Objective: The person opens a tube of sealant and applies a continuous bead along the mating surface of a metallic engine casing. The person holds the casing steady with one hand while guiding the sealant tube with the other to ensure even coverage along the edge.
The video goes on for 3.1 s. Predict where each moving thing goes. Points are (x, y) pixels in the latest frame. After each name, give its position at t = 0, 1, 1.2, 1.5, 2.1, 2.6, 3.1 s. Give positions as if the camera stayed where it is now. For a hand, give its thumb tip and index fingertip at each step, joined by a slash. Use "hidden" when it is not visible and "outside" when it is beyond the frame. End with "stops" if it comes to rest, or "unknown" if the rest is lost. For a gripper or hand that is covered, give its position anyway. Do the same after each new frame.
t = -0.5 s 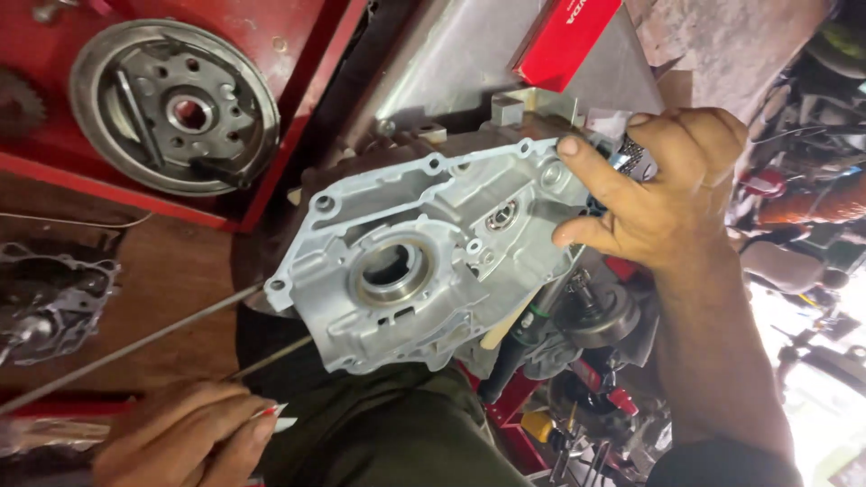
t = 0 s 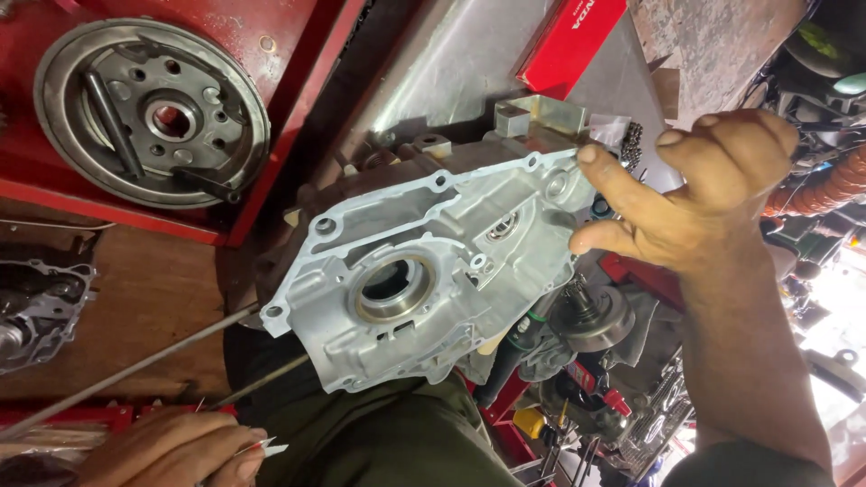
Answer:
small red and white sealant tube: (260, 449) (252, 456) (254, 455) (253, 452) (266, 436) outside outside
left hand: (250, 444)/(263, 433) (244, 461)/(255, 434) (245, 468)/(255, 437) (243, 459)/(254, 434) (257, 421)/(261, 426) outside outside
right hand: (572, 258)/(591, 151) (571, 251)/(592, 146) (574, 247)/(590, 146) (572, 245)/(595, 147) (578, 238)/(615, 179) outside/(425, 485) outside/(489, 433)

